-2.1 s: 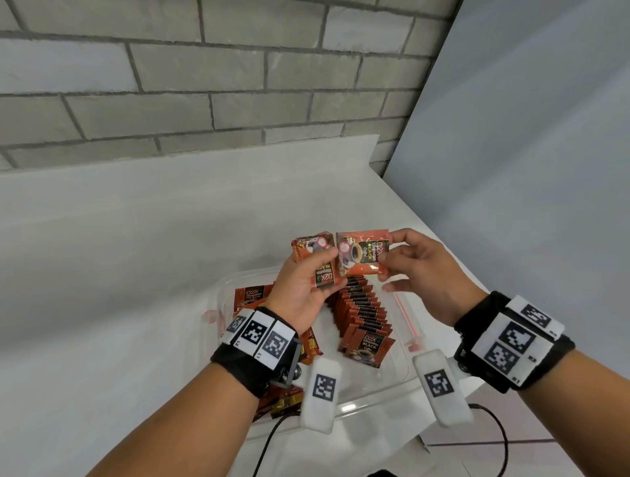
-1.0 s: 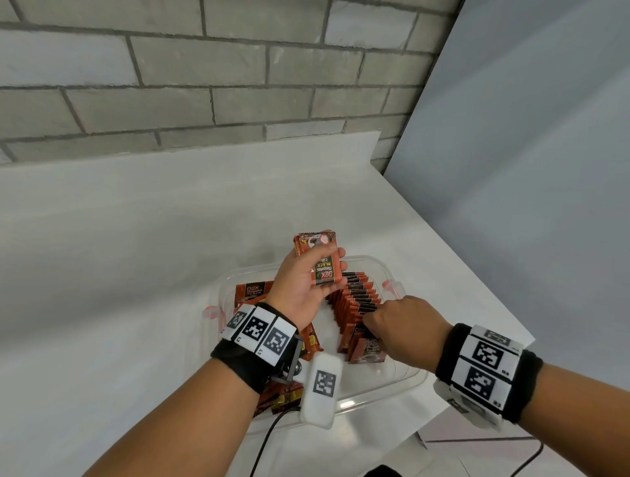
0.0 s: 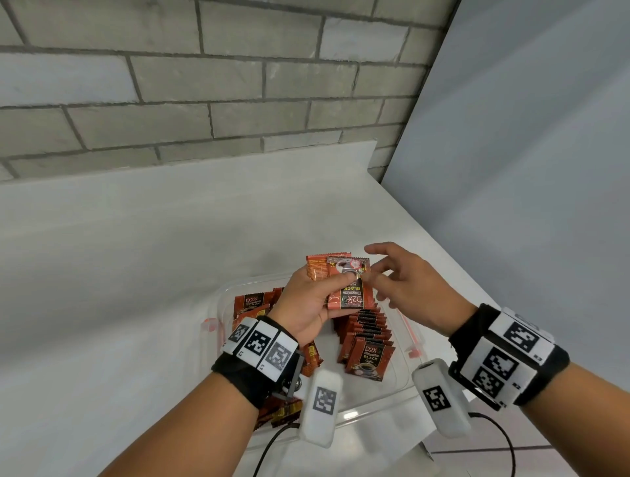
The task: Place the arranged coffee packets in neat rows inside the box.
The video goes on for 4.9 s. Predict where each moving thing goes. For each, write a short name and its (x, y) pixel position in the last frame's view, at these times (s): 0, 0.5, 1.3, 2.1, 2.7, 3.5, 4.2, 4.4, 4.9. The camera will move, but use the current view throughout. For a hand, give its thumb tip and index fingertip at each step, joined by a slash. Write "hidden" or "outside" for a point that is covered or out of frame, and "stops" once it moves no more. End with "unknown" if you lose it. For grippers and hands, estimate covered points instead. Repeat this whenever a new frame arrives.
red coffee packet: (348, 282) (358, 271) (370, 365) (366, 362) (366, 363) (374, 364) stops
red coffee packet: hidden hidden hidden hidden hidden (354, 283) (359, 276) (372, 272) (382, 328)
thin stack of red coffee packets: (319, 269) (319, 265) (318, 270) (319, 271) (322, 274) (325, 271) (322, 258) (326, 257) (316, 267)
left hand: (354, 275)/(353, 263) (352, 281)/(354, 264) (337, 260)/(337, 257) (338, 261)/(338, 260) (333, 258)/(338, 260) (359, 269)/(361, 265) (351, 271)/(355, 254) (355, 268)/(358, 254) (333, 256)/(337, 253)
right hand: (362, 271)/(361, 250) (368, 270)/(359, 250) (382, 353)/(383, 353) (377, 340)/(373, 343) (373, 340)/(375, 338) (363, 277)/(361, 256) (371, 288)/(379, 276) (388, 271)/(386, 260) (393, 318)/(387, 317)

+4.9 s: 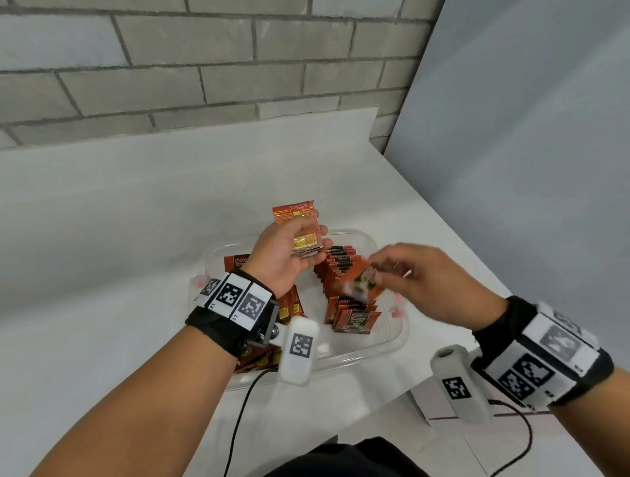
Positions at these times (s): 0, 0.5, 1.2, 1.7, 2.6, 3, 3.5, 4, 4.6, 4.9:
red coffee packet: (358, 282) (353, 322) (352, 324) (356, 323) (356, 323) (356, 323) hidden hidden hidden hidden
thin stack of red coffee packets: (299, 227) (297, 234) (299, 235) (332, 239) (349, 245) (355, 224) (358, 318) (353, 326) stops
left hand: (316, 216)/(320, 213) (313, 218)/(319, 219) (314, 222)/(321, 223) (338, 243)/(345, 234) (336, 238)/(344, 224) (342, 236)/(334, 229) (337, 247)/(333, 259) (347, 259)/(349, 267) (343, 262)/(334, 272) (343, 261)/(335, 276)
right hand: (371, 275)/(365, 273) (368, 301)/(369, 309) (360, 310)/(362, 306) (357, 246)/(362, 232) (355, 244)/(367, 230) (369, 228)/(369, 220) (370, 303)/(367, 307) (371, 301)/(367, 312) (359, 310)/(359, 299) (369, 305)/(368, 305)

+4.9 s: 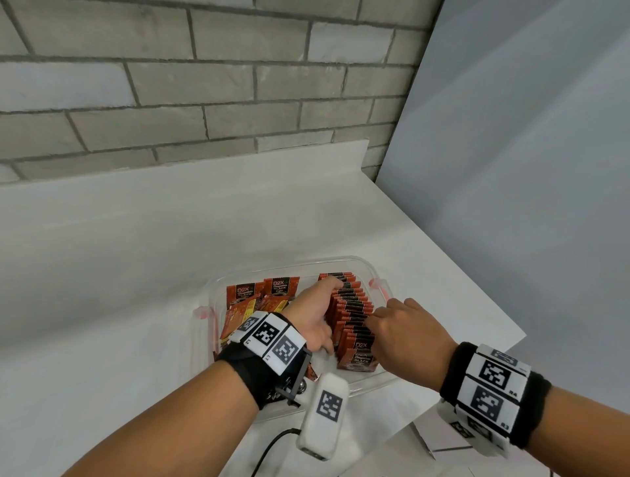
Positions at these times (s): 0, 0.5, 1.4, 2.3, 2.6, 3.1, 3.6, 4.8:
left hand: (345, 288)/(336, 303) (344, 288)/(335, 304) (343, 286)/(346, 305) (338, 277)/(342, 298) (333, 279)/(335, 298) (332, 276)/(340, 296) (332, 272)/(341, 293) (337, 287)/(341, 306)
right hand: (372, 332)/(371, 332) (367, 333)/(361, 326) (375, 342)/(360, 316) (361, 318)/(340, 286) (361, 314)/(341, 283) (359, 304)/(337, 268) (356, 299)/(337, 268) (357, 350)/(357, 334)

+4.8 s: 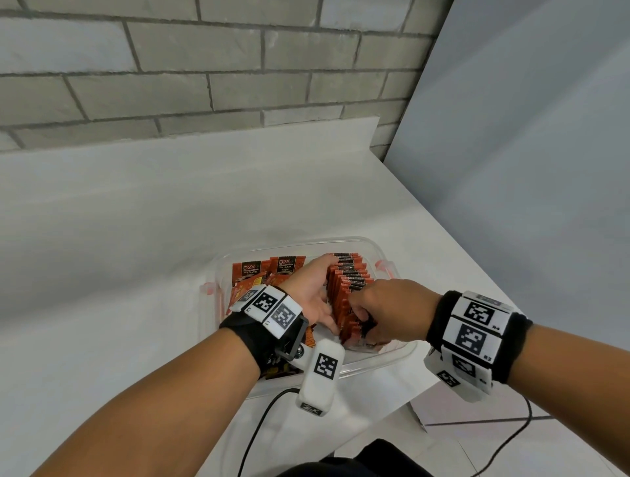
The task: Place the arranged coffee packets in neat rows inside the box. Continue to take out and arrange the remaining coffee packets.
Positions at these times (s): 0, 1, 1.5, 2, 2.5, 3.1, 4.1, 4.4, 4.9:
row of red coffee packets: (348, 297) (353, 303) (353, 305) (350, 305) (359, 320) stops
bunch of orange-red coffee packets: hidden hidden hidden hidden (268, 339) (275, 336) (254, 347) (250, 349) (306, 264)
left hand: (344, 267)/(348, 286) (342, 271)/(341, 294) (345, 271)/(348, 290) (325, 250)/(328, 262) (222, 285)/(217, 271) (226, 293)/(222, 275) (227, 291)/(223, 276) (226, 290)/(220, 275) (303, 248)/(313, 242)
right hand: (363, 330)/(363, 314) (370, 315)/(377, 312) (367, 322)/(372, 317) (361, 329)/(359, 307) (288, 317)/(303, 311) (284, 314)/(294, 294) (248, 341)/(261, 316) (248, 347)/(250, 328) (310, 268)/(302, 249)

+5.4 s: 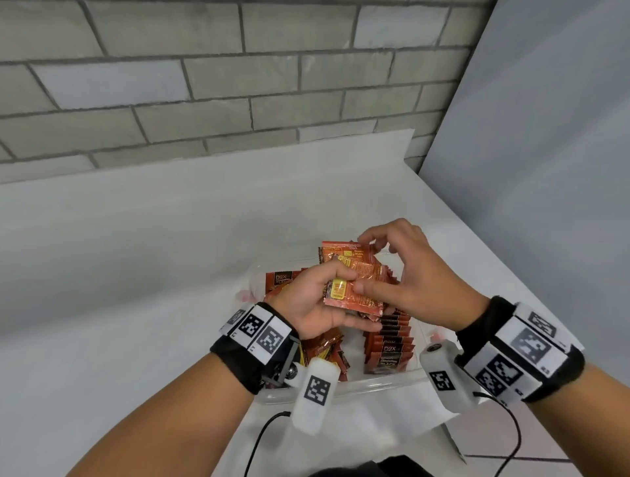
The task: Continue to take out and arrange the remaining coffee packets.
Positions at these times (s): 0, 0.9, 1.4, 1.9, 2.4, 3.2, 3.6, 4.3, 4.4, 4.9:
bunch of orange-red coffee packets: (353, 280) (364, 262) (365, 257) (370, 252) (373, 262) (376, 266) (375, 279) (376, 280) (375, 276) (375, 274)
left hand: (360, 277)/(383, 275) (366, 264)/(374, 250) (362, 266)/(359, 238) (352, 254)/(354, 244) (341, 252)/(356, 254) (381, 240)/(397, 247) (386, 274)/(396, 275) (373, 237)/(401, 251) (360, 231)/(394, 248) (383, 267)/(397, 268)
right hand: (350, 282)/(354, 238) (383, 264)/(374, 254) (392, 255)/(387, 246) (398, 251)/(388, 241) (397, 262)/(389, 251) (382, 262)/(368, 249) (361, 320)/(366, 224) (355, 315)/(357, 217) (351, 314)/(363, 210) (371, 274)/(377, 217)

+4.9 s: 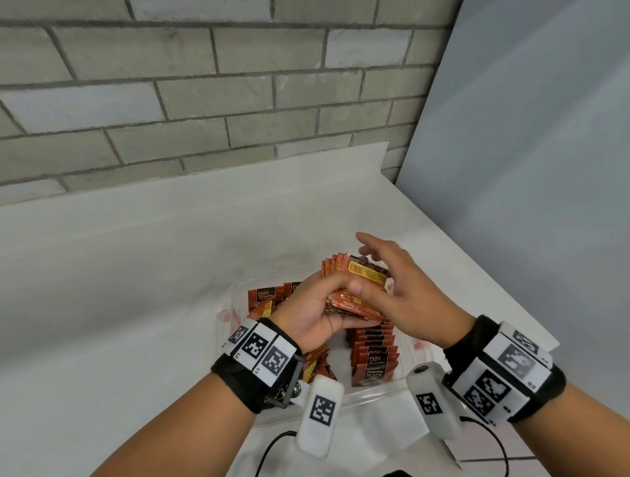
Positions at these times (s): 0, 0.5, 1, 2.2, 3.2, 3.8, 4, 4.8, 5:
bunch of orange-red coffee packets: (354, 286) (338, 281) (323, 273) (324, 282) (326, 288) (316, 270) (317, 271) (316, 277) (316, 279)
red coffee packet: hidden (384, 245) (353, 267) (373, 373) (375, 363) (375, 363) (375, 363) hidden hidden
red coffee packet: hidden hidden hidden hidden (350, 283) (352, 282) (358, 277) (375, 373) (373, 375)
left hand: (362, 279)/(376, 279) (347, 275)/(361, 273) (354, 288)/(359, 262) (349, 281)/(349, 276) (339, 262)/(356, 267) (345, 280)/(350, 258) (346, 276)/(351, 258) (335, 269)/(338, 266) (336, 270)/(339, 267)
right hand: (350, 287)/(354, 230) (386, 255)/(399, 253) (361, 279)/(376, 259) (382, 349)/(380, 360) (366, 277)/(369, 266) (359, 294)/(361, 288) (370, 280)/(370, 272) (378, 362)/(362, 358) (378, 367)/(369, 359)

